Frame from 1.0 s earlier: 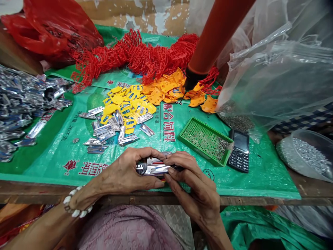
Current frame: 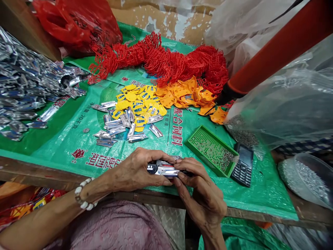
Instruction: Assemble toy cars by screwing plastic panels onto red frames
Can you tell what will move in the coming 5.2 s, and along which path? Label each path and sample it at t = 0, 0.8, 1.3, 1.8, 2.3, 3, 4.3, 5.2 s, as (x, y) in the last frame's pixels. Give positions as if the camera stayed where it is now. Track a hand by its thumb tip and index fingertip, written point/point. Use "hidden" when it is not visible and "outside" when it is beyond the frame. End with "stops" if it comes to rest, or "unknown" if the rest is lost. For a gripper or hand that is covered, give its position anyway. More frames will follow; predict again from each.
orange electric screwdriver: (276, 49) (276, 49) (276, 49) (276, 49) outside outside hidden hidden
toy car body with silver and orange panels: (166, 172) (170, 170) (170, 166) (181, 166) (180, 167) (182, 164) stops
black car-shaped assembly jig: (164, 166) (169, 163) (169, 157) (181, 159) (180, 159) (180, 156) (183, 155) (184, 155)
left hand: (171, 184)/(178, 164) (173, 177)/(177, 167) (174, 170)/(177, 162) (182, 175)/(184, 157) (187, 172)/(184, 160) (184, 166)/(179, 151) (187, 169)/(189, 157) (187, 170)/(190, 157)
right hand: (178, 178)/(177, 183) (183, 180)/(185, 167) (184, 170)/(184, 163) (245, 154)/(259, 140) (273, 13)/outside (281, 87)/(303, 75) unknown

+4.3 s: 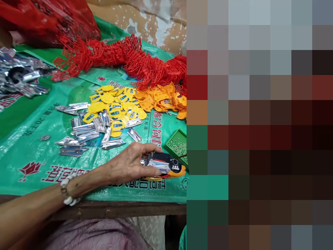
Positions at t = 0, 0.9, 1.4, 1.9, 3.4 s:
left hand: (163, 174)/(167, 160) (163, 175)/(167, 161) (164, 174)/(168, 159) (164, 174)/(167, 160) (166, 174)/(169, 170)

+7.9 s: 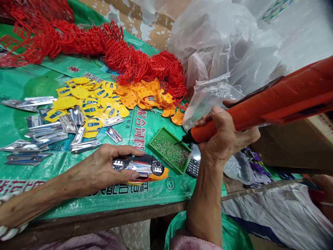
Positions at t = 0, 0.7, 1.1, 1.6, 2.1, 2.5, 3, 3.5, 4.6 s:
left hand: (135, 166)/(143, 156) (128, 161)/(143, 156) (134, 167)/(142, 155) (138, 171)/(144, 157) (138, 170)/(143, 156) (137, 171)/(143, 158) (140, 175)/(145, 157) (142, 175)/(147, 159) (142, 177)/(151, 172)
right hand: (215, 106)/(227, 104) (208, 106)/(219, 101) (208, 106)/(220, 102) (210, 105)/(221, 102) (215, 105)/(226, 102) (212, 105)/(222, 103) unknown

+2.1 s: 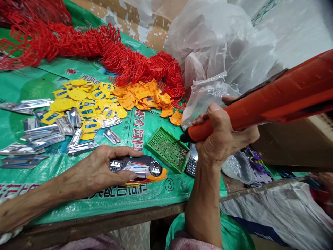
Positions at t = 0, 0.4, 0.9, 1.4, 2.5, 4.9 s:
left hand: (136, 172)/(141, 157) (135, 172)/(142, 159) (138, 177)/(143, 158) (140, 177)/(145, 160) (139, 179)/(149, 173) (140, 178)/(150, 173)

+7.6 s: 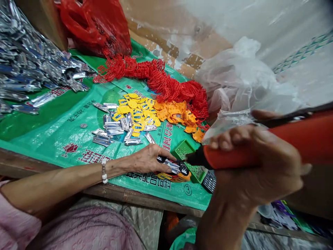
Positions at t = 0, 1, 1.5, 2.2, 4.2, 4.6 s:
orange electric screwdriver: (273, 144) (276, 75) stops
toy car body with silver and orange panels: (172, 169) (170, 143) (170, 153) (182, 156) hidden hidden
black car-shaped assembly jig: (173, 163) (169, 134) (162, 129) (152, 154) (152, 154) (160, 151)
red plastic car frame: hidden hidden hidden hidden (158, 171) (151, 165)
left hand: (175, 172)/(179, 165) (169, 148)/(171, 131) (161, 129)/(153, 134) (161, 136)/(159, 129) (106, 159)/(108, 152) (164, 164)/(155, 156)
right hand: (253, 127)/(253, 127) (180, 139)/(183, 129) (180, 143)/(183, 132) (204, 146)/(179, 138) (177, 159)/(176, 169) (170, 149)/(172, 153)

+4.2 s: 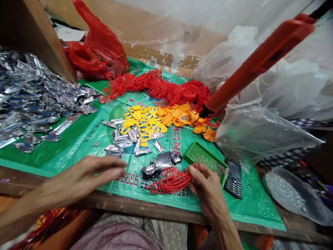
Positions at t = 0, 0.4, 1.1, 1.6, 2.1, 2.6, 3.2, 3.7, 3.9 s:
black car-shaped assembly jig: (162, 164) (170, 160) (170, 162) (172, 167) (150, 139) (152, 147) (151, 162) (150, 174) (149, 171)
red plastic car frame: (172, 181) (164, 175) (170, 165) (175, 167) (156, 138) (164, 145) (154, 167) (152, 176) (150, 173)
red plastic car frame: (168, 185) (164, 179) (180, 165) (181, 170) (185, 167) (173, 132) stops
left hand: (119, 174)/(120, 167) (177, 173)/(166, 165) (170, 148)/(165, 148) (177, 168)/(176, 156) (151, 135)/(151, 128) (160, 145)/(161, 138) unknown
right hand: (189, 166)/(191, 176) (180, 156)/(184, 159) (171, 165)/(180, 149) (180, 167)/(181, 150) (182, 161)/(179, 148) (164, 148)/(169, 135) (174, 174)/(156, 160) (166, 173)/(147, 169) (165, 173)/(147, 162)

